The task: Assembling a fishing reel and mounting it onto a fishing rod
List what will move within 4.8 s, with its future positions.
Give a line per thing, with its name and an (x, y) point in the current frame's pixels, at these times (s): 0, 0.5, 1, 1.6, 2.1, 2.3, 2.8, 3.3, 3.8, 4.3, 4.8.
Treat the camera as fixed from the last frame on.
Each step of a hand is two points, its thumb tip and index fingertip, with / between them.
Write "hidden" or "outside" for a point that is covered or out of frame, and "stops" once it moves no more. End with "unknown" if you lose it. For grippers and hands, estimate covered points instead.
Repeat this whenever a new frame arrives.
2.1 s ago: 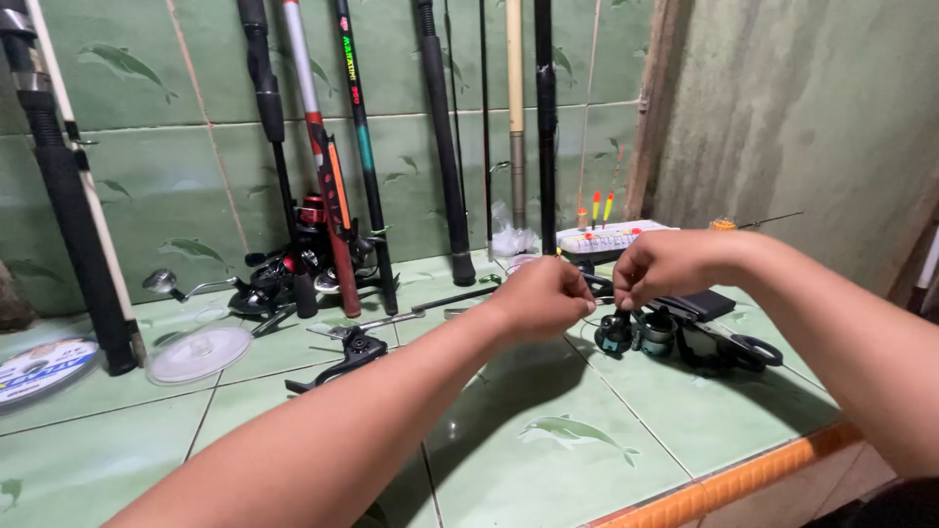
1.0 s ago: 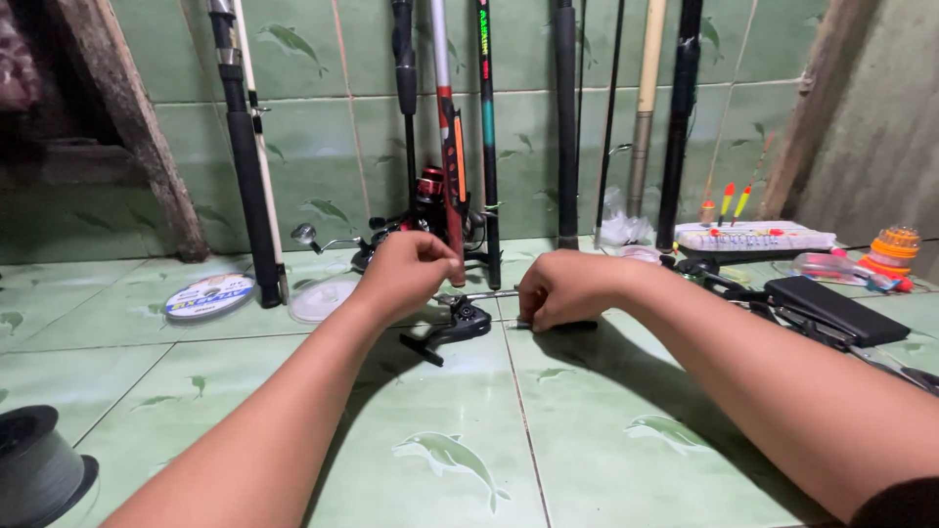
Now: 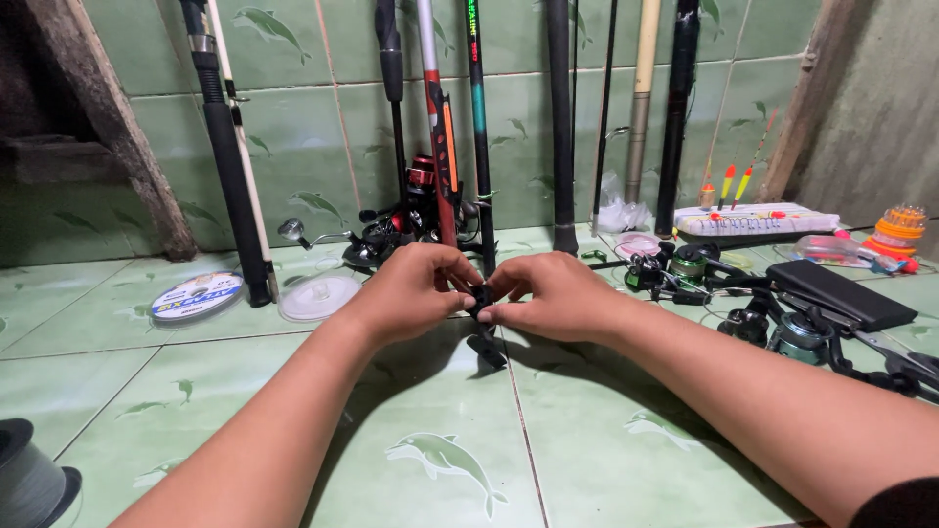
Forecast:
black fishing reel body: (483, 308) (490, 273) (482, 265) (483, 267) (485, 277) (488, 279) (487, 296) (493, 278) stops
left hand: (470, 307)/(477, 290) (479, 270)/(471, 251) (481, 258)/(477, 237) (482, 270)/(476, 246) (484, 273)/(484, 252) (484, 271)/(486, 253) (494, 272)/(497, 263) (484, 257)/(482, 269) (500, 267)/(485, 268) (490, 274)/(482, 276) (488, 265)/(485, 268)
right hand: (491, 319)/(491, 301) (487, 284)/(494, 260) (496, 259)/(492, 250) (500, 261)/(498, 257) (495, 266)/(496, 269) (495, 270)/(497, 272) (491, 274)/(495, 279) (503, 260)/(509, 270) (498, 264)/(503, 274) (496, 267)/(502, 278) (508, 264)/(505, 270)

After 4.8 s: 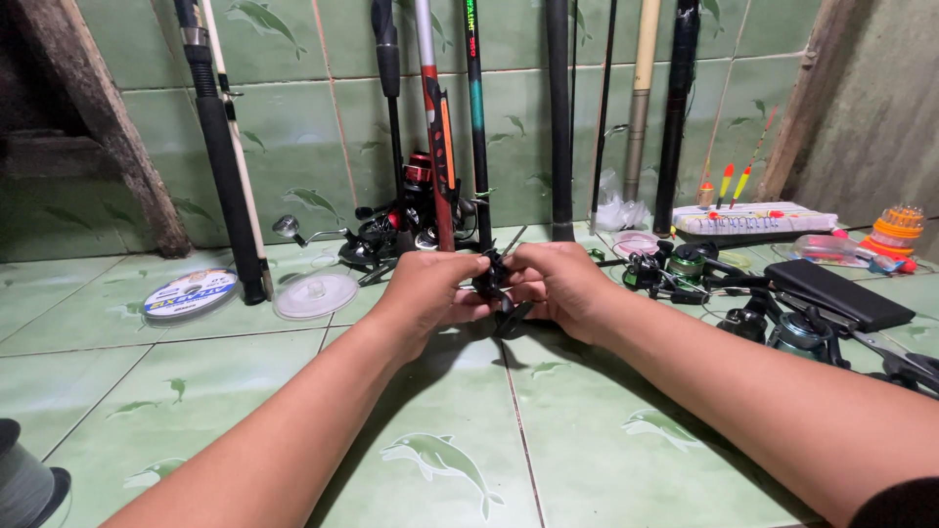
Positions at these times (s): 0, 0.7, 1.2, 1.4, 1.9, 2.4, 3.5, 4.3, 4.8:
black fishing reel body: (493, 279) (495, 272) (479, 265) (484, 278) (483, 323) (489, 321) stops
black reel side cover: hidden hidden hidden (485, 275) (483, 318) (489, 315) stops
left hand: (488, 261)/(485, 264) (482, 267)/(478, 253) (478, 259)/(463, 247) (475, 253)/(470, 261) (474, 298)/(468, 298) (468, 296)/(472, 295) (463, 309)/(469, 296) stops
right hand: (508, 260)/(505, 266) (513, 251)/(506, 251) (500, 273)/(499, 253) (505, 273)/(498, 257) (496, 312)/(490, 306) (497, 301)/(495, 304) (492, 298)/(503, 296) (493, 298)/(502, 295) (489, 343)/(488, 300)

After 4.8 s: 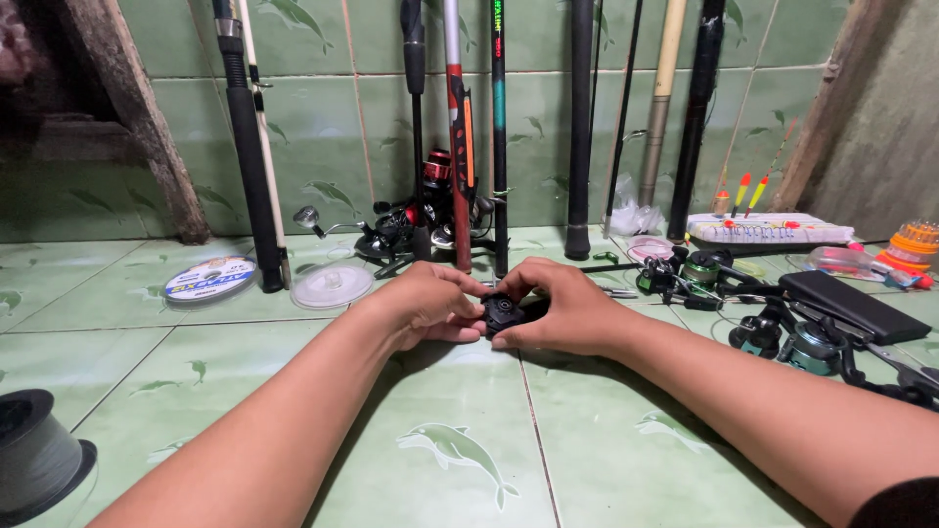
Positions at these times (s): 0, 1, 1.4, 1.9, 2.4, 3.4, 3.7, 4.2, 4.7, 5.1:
black fishing reel body: (502, 315) (493, 314) (495, 315) (499, 318) (494, 321) (484, 325) stops
black reel side cover: (503, 311) (506, 305) (507, 283) (530, 257) (529, 265) (531, 303) stops
left hand: (475, 309)/(482, 293) (470, 304)/(478, 287) (471, 307)/(478, 288) (471, 311)/(481, 293) (467, 315)/(477, 299) (460, 316)/(470, 305) (464, 315)/(469, 304) (465, 316)/(458, 310) (473, 312)/(467, 315) (474, 312)/(463, 316)
right hand: (501, 343)/(502, 300) (502, 336)/(508, 294) (504, 297)/(506, 274) (544, 243)/(538, 243) (546, 257)/(540, 249) (519, 290)/(511, 284) (499, 314)/(496, 312) (502, 317)/(505, 314) (505, 302)/(503, 302) (503, 307)/(499, 306)

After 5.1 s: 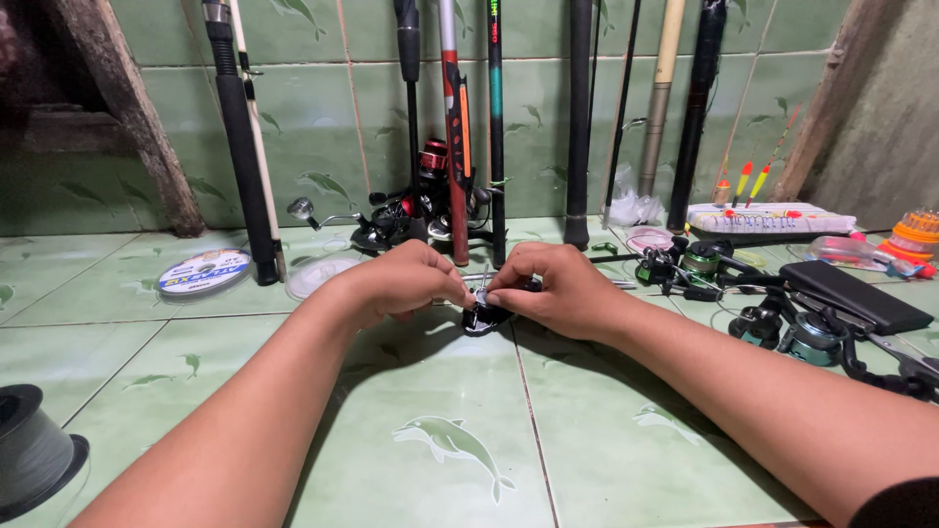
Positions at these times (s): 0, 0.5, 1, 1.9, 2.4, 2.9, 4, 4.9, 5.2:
silver reel drive gear: (483, 298) (482, 299) (492, 271) (498, 254) (498, 251) (494, 254) (581, 227) hidden hidden
left hand: (468, 302)/(457, 306) (465, 302)/(456, 308) (466, 283)/(468, 288) (487, 267)/(488, 254) (489, 263)/(490, 245) (480, 260)/(485, 245) (529, 247)/(531, 248) (721, 312)/(723, 314) (713, 311)/(717, 313)
right hand: (498, 296)/(494, 295) (497, 299)/(494, 297) (515, 264)/(502, 259) (515, 261)/(509, 250) (513, 259)/(507, 246) (510, 259)/(500, 247) (588, 232)/(580, 219) (770, 310)/(771, 305) (766, 319)/(772, 308)

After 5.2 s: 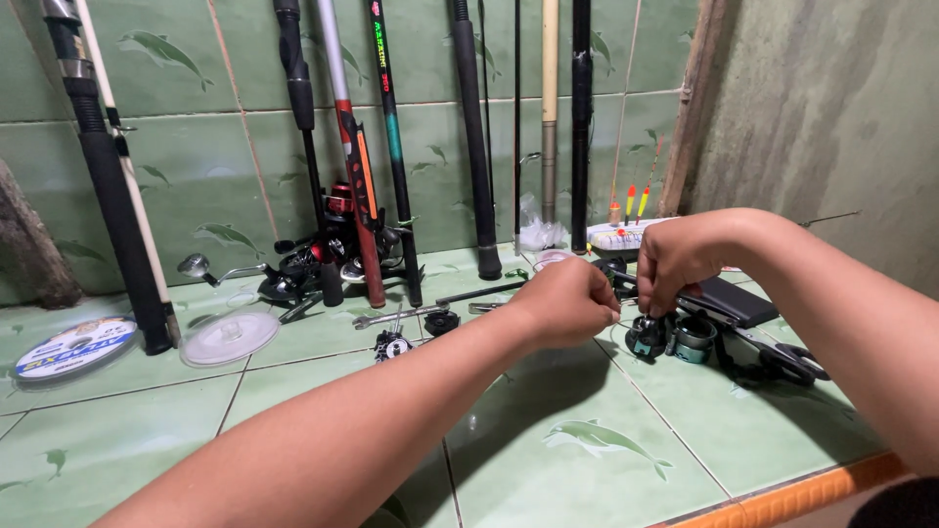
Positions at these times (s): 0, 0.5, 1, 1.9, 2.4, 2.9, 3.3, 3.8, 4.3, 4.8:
small gray gear: (396, 348) (396, 348) (396, 348) (400, 299) hidden hidden hidden (672, 364) hidden hidden
left hand: (610, 319)/(615, 320) (523, 275)/(530, 271) (365, 308)/(377, 313) (386, 323)/(396, 314) (506, 313)/(509, 312) (606, 347)/(608, 346) (641, 377)/(652, 371) (654, 383)/(663, 379) (571, 341)/(573, 346) (377, 314)/(377, 312)
right hand: (657, 320)/(660, 310) (567, 257)/(572, 265) (426, 331)/(413, 324) (419, 297)/(409, 294) (568, 267)/(581, 262) (676, 310)/(672, 301) (682, 343)/(673, 332) (672, 333)/(669, 321) (555, 277)/(578, 273) (435, 316)/(423, 316)

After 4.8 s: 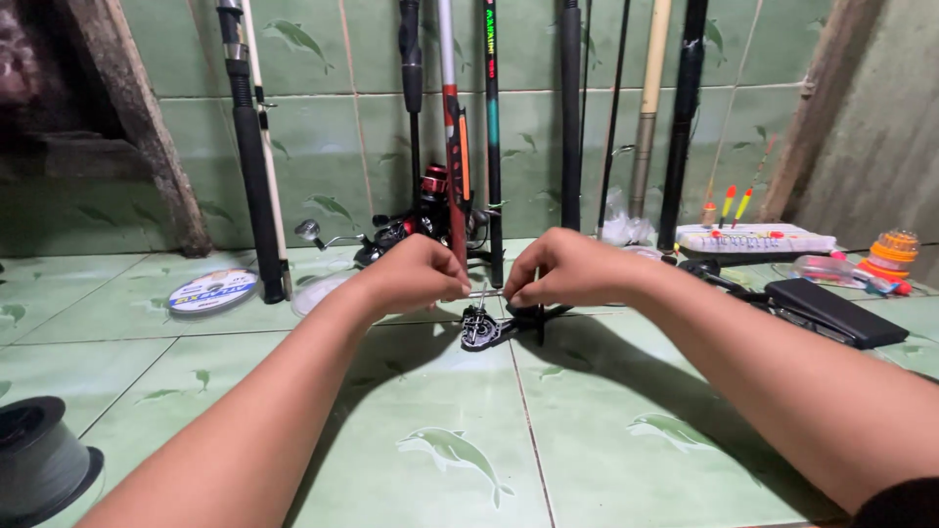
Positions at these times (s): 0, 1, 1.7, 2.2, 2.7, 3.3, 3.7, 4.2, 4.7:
tiny metal reel part: hidden hidden (495, 272) (500, 276) (499, 284) (535, 259) hidden hidden hidden
left hand: (465, 295)/(463, 293) (467, 330)/(467, 331) (487, 278)/(484, 268) (492, 281)/(486, 271) (491, 289)/(488, 276) (525, 269)/(526, 256) (637, 232)/(646, 228) (726, 322)/(727, 320) (563, 252)/(568, 248)
right hand: (521, 303)/(509, 301) (502, 312)/(490, 300) (508, 279)/(503, 271) (510, 279)/(502, 278) (510, 287)/(504, 284) (545, 261)/(536, 264) (701, 232)/(727, 240) (769, 332)/(791, 327) (633, 258)/(639, 266)

